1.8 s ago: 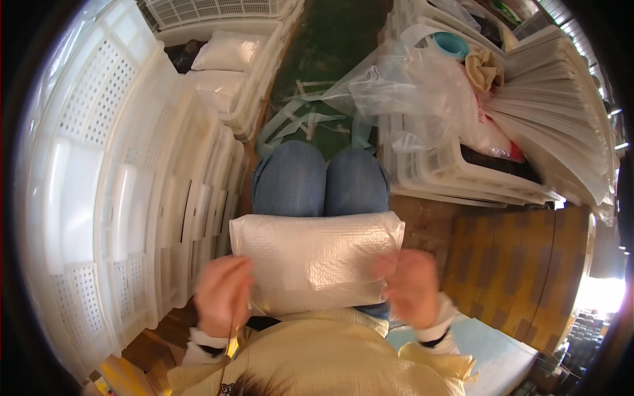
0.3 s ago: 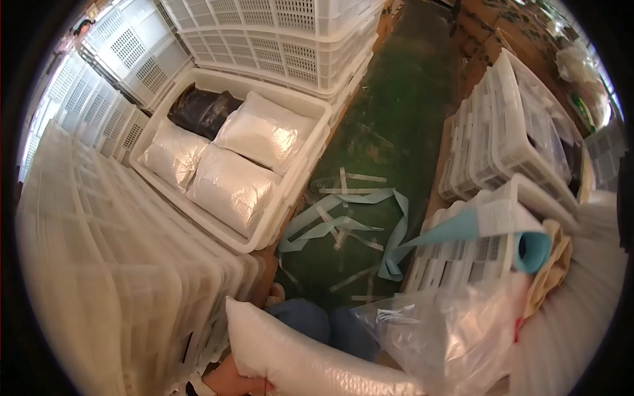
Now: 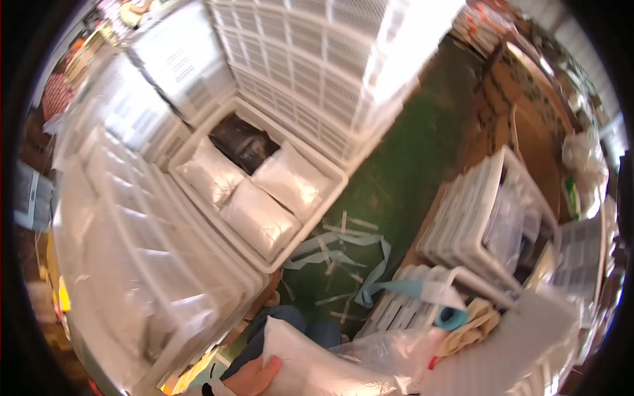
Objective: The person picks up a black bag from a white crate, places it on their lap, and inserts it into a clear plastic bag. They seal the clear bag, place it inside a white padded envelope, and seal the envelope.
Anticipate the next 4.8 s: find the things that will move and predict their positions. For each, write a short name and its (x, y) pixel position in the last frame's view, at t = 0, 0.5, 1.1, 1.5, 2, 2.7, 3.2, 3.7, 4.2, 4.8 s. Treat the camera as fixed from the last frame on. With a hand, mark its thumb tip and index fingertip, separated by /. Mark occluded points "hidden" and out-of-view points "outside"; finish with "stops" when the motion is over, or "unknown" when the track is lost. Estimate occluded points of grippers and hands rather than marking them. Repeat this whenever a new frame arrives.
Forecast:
white padded envelope: (322, 368) outside (91, 288) (85, 282) stops
black bag: (258, 153) (258, 153) (258, 153) (258, 153) (258, 153) (258, 157) (259, 160) (260, 158) (253, 156) (187, 95)

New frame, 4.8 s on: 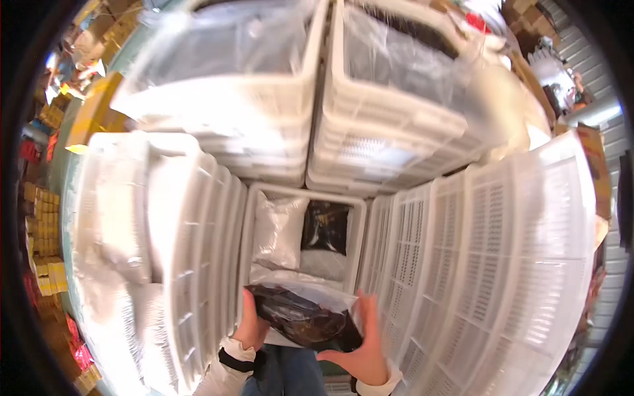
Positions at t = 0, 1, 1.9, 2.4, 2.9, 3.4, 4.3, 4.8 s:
black bag: (302, 319) outside outside (221, 387) (220, 386) (200, 382) (207, 387) (207, 387)
left hand: (250, 291)/(276, 286) outside outside (206, 390)/(221, 372) (213, 383)/(218, 362) (189, 380)/(199, 367) (172, 346)/(186, 342) outside
right hand: (318, 346)/(360, 304) outside outside (212, 395)/(226, 395) outside (199, 390)/(207, 394) outside outside

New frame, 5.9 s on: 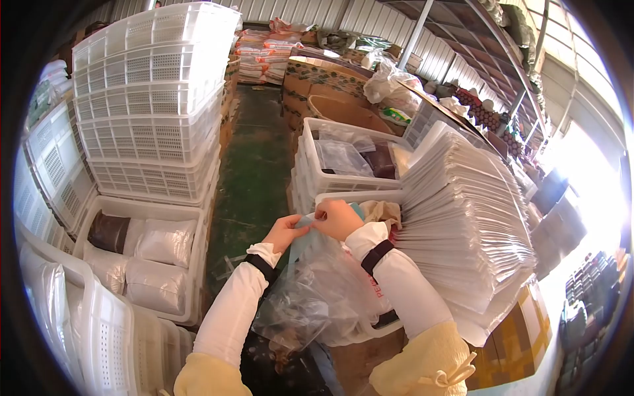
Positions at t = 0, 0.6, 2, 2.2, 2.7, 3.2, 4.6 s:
white printed label: (314, 216) (356, 171) (276, 368) (279, 366) stops
left hand: (308, 229)/(313, 222) (285, 237)/(282, 221) (272, 377)/(266, 356) (273, 372)/(267, 349) (273, 384)/(261, 359) (295, 394)/(286, 367) outside/(287, 364)
right hand: (315, 224)/(321, 218) (362, 170)/(364, 171) (282, 372)/(271, 349) (297, 390)/(284, 368) (326, 384)/(321, 378) (320, 370)/(318, 367) (364, 360)/(356, 350)

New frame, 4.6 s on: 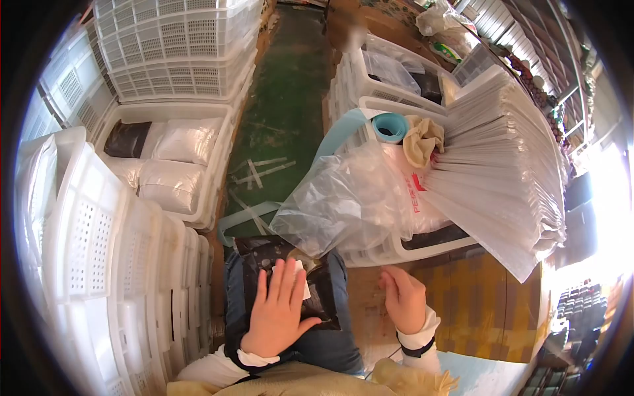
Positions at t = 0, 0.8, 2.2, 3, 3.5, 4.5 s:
clear plastic zip bag: (332, 206) (308, 196) (285, 216) (296, 216) (297, 214) (278, 214)
left hand: (318, 322)/(301, 274) (272, 238)/(281, 214) (188, 139)/(183, 132) (282, 248)/(276, 240) (286, 249)/(281, 244) (244, 220)/(241, 218)
right hand: (386, 286)/(381, 270) (311, 247)/(303, 224) (349, 257)/(339, 256) (293, 235)/(299, 241) (290, 235)/(296, 238) (301, 237)/(311, 241)

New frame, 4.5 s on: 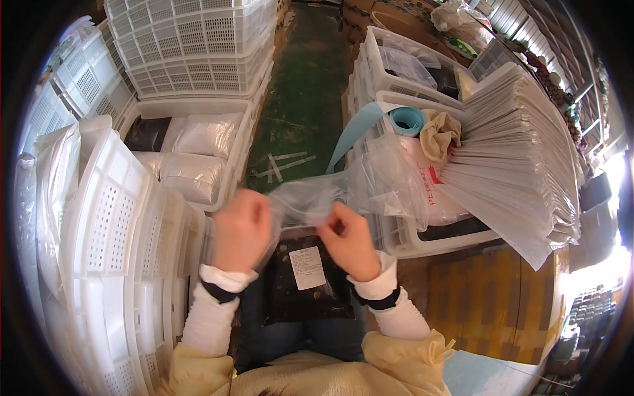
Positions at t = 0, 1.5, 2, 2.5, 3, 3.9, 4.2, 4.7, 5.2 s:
black bag: (305, 277) (306, 271) (304, 289) (322, 294) (325, 272) (302, 243) (299, 232) (307, 224) (326, 257)
white printed label: (307, 268) (308, 268) (298, 292) (347, 293) (343, 259) (314, 223) (311, 213) (317, 209) (343, 245)
clear plastic zip bag: (297, 203) (271, 182) (255, 210) (260, 232) (246, 244) (244, 258) (238, 257) (230, 249) hidden
left hand: (264, 205)/(261, 204) (235, 230)/(235, 235) (252, 265)/(247, 269) (244, 265)/(239, 254) (252, 295)/(246, 292) (266, 299)/(253, 300) (267, 300)/(258, 295) (280, 298)/(268, 286) (249, 220)/(234, 217)
right hand: (319, 224)/(328, 228) (334, 259)/(347, 236) (327, 283)/(323, 257) (375, 288)/(350, 273) (376, 267)/(353, 252) (351, 235)/(331, 221) (347, 228)/(328, 211) (353, 227)/(337, 210) (378, 252)/(355, 241)

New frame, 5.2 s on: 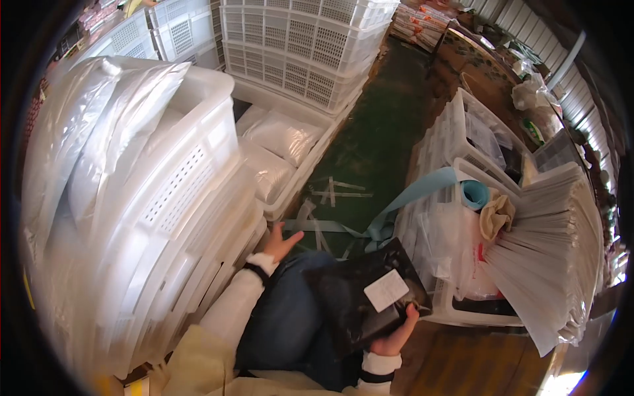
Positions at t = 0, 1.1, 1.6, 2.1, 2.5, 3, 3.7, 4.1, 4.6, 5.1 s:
black bag: (367, 295) (392, 322) (375, 316) (325, 307) (332, 310) stops
white printed label: (386, 290) hidden (377, 332) (330, 313) (336, 311) (336, 311) (336, 311) (336, 311) (336, 311) (330, 315)
clear plastic zip bag: hidden (326, 240) (334, 187) (364, 190) (401, 212) (398, 178) (388, 204) (366, 206) (321, 236) (302, 231)
left hand: (300, 233)/(283, 223) (305, 233)/(294, 222) (321, 196)/(322, 196) (337, 193)/(347, 194) (357, 197)/(371, 207) (399, 138)/(411, 113) (331, 211)/(330, 203) (303, 198)/(306, 195) (266, 243)/(274, 244) (278, 284)/(291, 272)
right hand: (415, 306)/(397, 289) (404, 324)/(393, 317) (402, 316)/(392, 312) (360, 296)/(373, 312) (449, 225)/(454, 208) (412, 207)/(412, 208) (392, 203)/(397, 201) (391, 218)/(400, 210) (372, 303)/(387, 306) (345, 307)/(381, 282)

